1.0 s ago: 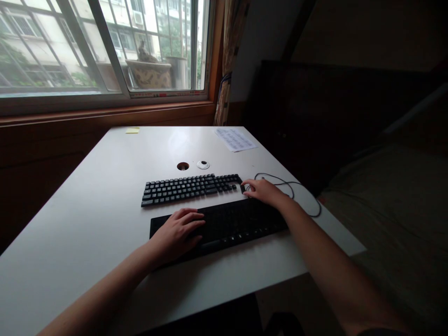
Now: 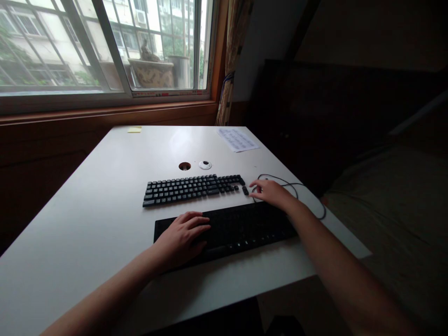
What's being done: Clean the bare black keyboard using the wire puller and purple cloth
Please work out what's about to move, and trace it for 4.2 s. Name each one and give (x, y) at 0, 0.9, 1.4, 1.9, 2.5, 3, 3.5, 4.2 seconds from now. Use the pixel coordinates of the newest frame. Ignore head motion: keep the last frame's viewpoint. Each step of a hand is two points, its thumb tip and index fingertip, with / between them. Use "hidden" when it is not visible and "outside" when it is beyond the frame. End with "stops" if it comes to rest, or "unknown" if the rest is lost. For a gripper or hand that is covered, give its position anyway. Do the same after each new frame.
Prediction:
left hand: (204, 243)/(214, 229) (205, 243)/(215, 230) (205, 243)/(214, 230) (205, 243)/(214, 230) (205, 243)/(214, 229) (205, 242)/(215, 229) (205, 243)/(215, 229) (212, 263)/(223, 257)
right hand: (251, 194)/(250, 189) (249, 192)/(246, 188) (250, 192)/(246, 188) (249, 192)/(246, 188) (250, 193)/(247, 187) (254, 190)/(251, 185) (288, 190)/(281, 189) (221, 258)/(224, 264)

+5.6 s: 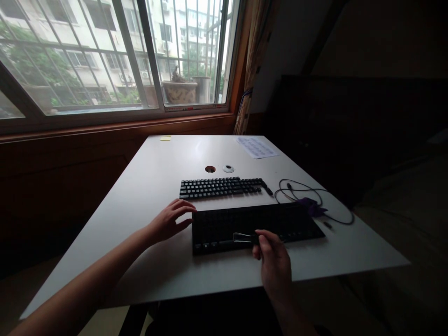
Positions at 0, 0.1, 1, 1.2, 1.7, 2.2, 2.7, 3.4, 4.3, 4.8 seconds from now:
wire keycap puller: (253, 239) (254, 238) (248, 243) (246, 244) (245, 244) (230, 240) (204, 239) (207, 241) (217, 222) (208, 214)
small black keycap: (198, 246) (198, 246) (198, 246) (198, 246) (198, 246) (198, 246) (198, 246) (197, 249) (198, 227) (190, 215)
left hand: (193, 221)/(198, 214) (192, 223)/(198, 216) (193, 225)/(198, 224) (193, 224)/(198, 223) (192, 222)/(197, 222) (192, 226)/(196, 224) (191, 227)/(195, 224) (192, 227)/(196, 224) (192, 229)/(197, 222) (192, 221)/(191, 217)
right hand: (261, 238)/(257, 234) (261, 237)/(258, 233) (255, 237)/(248, 237) (252, 238)/(246, 238) (251, 239)/(244, 238) (234, 234)/(229, 236) (198, 239)/(199, 246) (200, 236)/(201, 243) (222, 214)/(216, 219) (212, 207)/(211, 212)

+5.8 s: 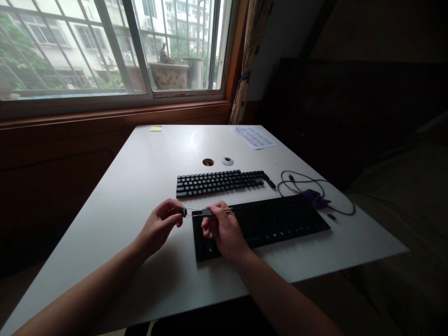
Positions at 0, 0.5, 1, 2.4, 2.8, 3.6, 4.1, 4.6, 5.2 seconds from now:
wire keycap puller: (207, 213) (211, 219) (217, 213) (192, 211) stops
small black keycap: (183, 212) (182, 209) (187, 211) (180, 205) (179, 205) (180, 203) stops
left hand: (184, 215)/(180, 212) (185, 215)/(182, 209) (188, 216)/(187, 210) (181, 208)/(182, 208) (180, 207)/(181, 205) (176, 210)/(177, 200) (176, 211)/(177, 199) (177, 214)/(178, 201) (177, 215)/(179, 202)
right hand: (213, 205)/(212, 211) (215, 209)/(212, 217) (212, 208)/(203, 207) (187, 209)/(180, 206) (186, 211)/(180, 205) (188, 211)/(179, 200) stops

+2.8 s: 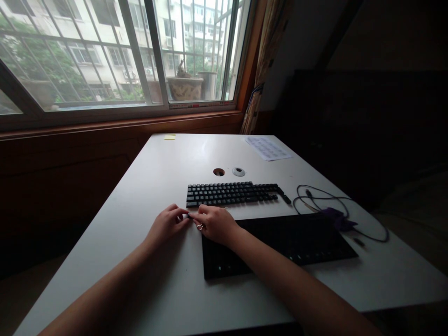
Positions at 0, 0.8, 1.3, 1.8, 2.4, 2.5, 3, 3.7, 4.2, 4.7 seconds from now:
wire keycap puller: (202, 226) (200, 224) (200, 224) (199, 224) (200, 224) (200, 224) (210, 208) (236, 256) (230, 266) (239, 259)
left hand: (189, 218)/(191, 216) (185, 220)/(186, 209) (186, 221)/(187, 209) (186, 225)/(188, 211) (187, 225)/(189, 212) (187, 226)/(188, 212) (186, 221)/(186, 213) (203, 254)/(206, 257) stops
right hand: (196, 223)/(189, 216) (197, 222)/(189, 210) (197, 221)/(189, 209) (197, 222)/(189, 210) (197, 222)/(189, 209) (197, 222)/(189, 209) (209, 207)/(201, 205) (232, 255)/(235, 262) (219, 269)/(223, 270) (238, 248)/(239, 256)

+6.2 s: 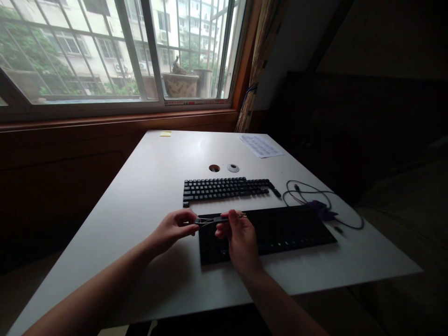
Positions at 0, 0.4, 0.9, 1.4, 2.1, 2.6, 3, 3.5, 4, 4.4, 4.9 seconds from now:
wire keycap puller: (222, 219) (228, 220) (227, 214) (214, 222) (215, 226) (207, 208) (201, 206) (202, 209) (200, 211) (198, 211) (195, 208)
small black keycap: (197, 221) (188, 211) (196, 217) (198, 219) (197, 223) (198, 208) (195, 207) (195, 206) (194, 206) stops
left hand: (199, 228)/(198, 225) (189, 214)/(186, 210) (195, 222)/(193, 215) (196, 225)/(196, 219) (192, 220)/(193, 222) (176, 198)/(179, 199) stops
right hand: (232, 212)/(224, 216) (240, 212)/(231, 218) (221, 214)/(218, 216) (202, 225)/(200, 217) (201, 227)/(198, 220) (202, 209)/(201, 205) (198, 209)/(199, 205) (199, 210)/(197, 205) (200, 208)/(199, 210) (199, 208)/(199, 212) (194, 206)/(194, 206)

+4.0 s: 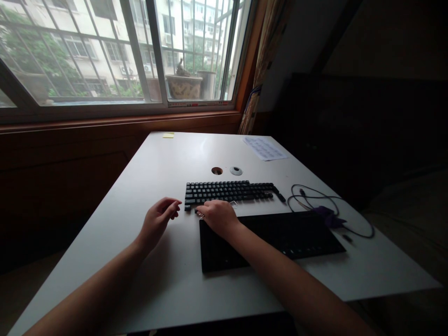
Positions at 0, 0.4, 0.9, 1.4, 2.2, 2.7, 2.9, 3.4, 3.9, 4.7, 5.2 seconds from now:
wire keycap puller: (202, 216) (200, 215) (197, 213) (197, 212) (199, 211) (198, 212) (197, 212) (197, 212) (197, 211) (219, 232) (241, 254)
left hand: (179, 204)/(181, 205) (179, 204)/(181, 205) (179, 204)/(181, 206) (179, 205)/(182, 206) (178, 203)/(180, 205) (178, 203)/(181, 205) (179, 204)/(181, 205) (179, 204)/(182, 206) (179, 204)/(182, 206) (197, 237)/(202, 238) (202, 252)/(205, 256)
right hand: (201, 213)/(200, 214) (201, 212)/(201, 216) (196, 210)/(196, 210) (196, 210)/(196, 211) (195, 210)/(195, 207) (195, 210)/(195, 207) (195, 211)/(194, 208) (196, 210)/(195, 210) (194, 210)/(194, 204) (256, 220)/(252, 230) (228, 253)/(234, 257)

